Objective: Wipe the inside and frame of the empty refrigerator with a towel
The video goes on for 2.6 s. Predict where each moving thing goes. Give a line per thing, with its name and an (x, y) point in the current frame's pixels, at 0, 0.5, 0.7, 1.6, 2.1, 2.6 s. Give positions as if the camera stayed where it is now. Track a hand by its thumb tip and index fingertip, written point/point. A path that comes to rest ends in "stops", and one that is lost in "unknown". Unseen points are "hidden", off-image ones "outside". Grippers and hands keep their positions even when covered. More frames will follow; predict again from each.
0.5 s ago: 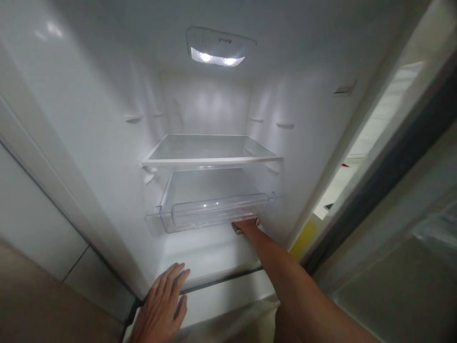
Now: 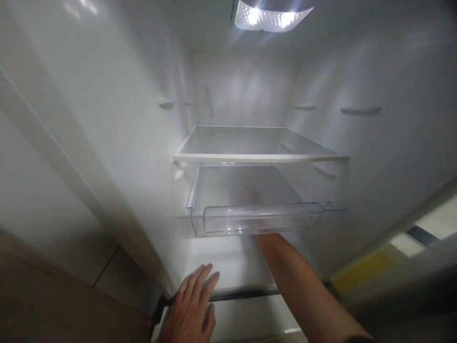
brown and cream patterned towel: hidden (212, 238) (209, 251) outside outside outside
left hand: (203, 302)/(218, 275) (201, 301)/(215, 278) (199, 304)/(209, 290) (238, 323)/(235, 296) outside/(259, 312) outside

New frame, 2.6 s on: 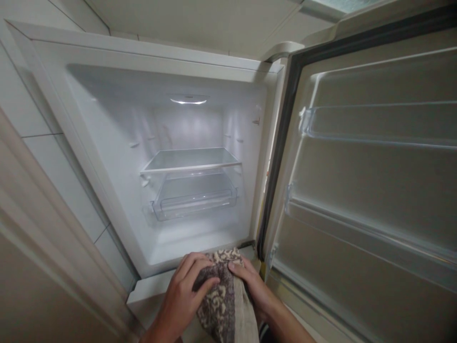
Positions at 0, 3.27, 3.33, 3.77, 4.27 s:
brown and cream patterned towel: (226, 297) (122, 210) (126, 217) hidden hidden
left hand: (215, 276)/(214, 266) (117, 215)/(91, 230) (123, 219)/(93, 238) unknown

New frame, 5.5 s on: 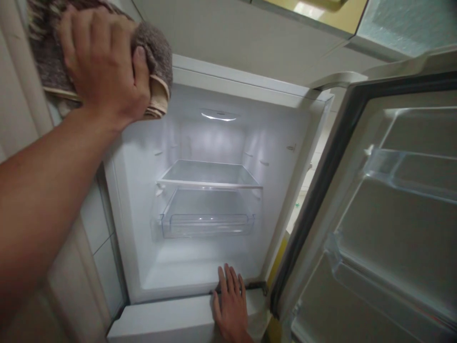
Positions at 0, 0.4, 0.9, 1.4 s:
brown and cream patterned towel: (104, 57) (112, 122) (138, 289) (200, 277)
left hand: (131, 68)/(122, 27) (125, 138)/(75, 114) (142, 290)/(129, 281) (216, 285)/(215, 272)
right hand: (218, 293)/(219, 269) (216, 294)/(219, 270) (217, 293)/(221, 269) (228, 335)/(227, 305)

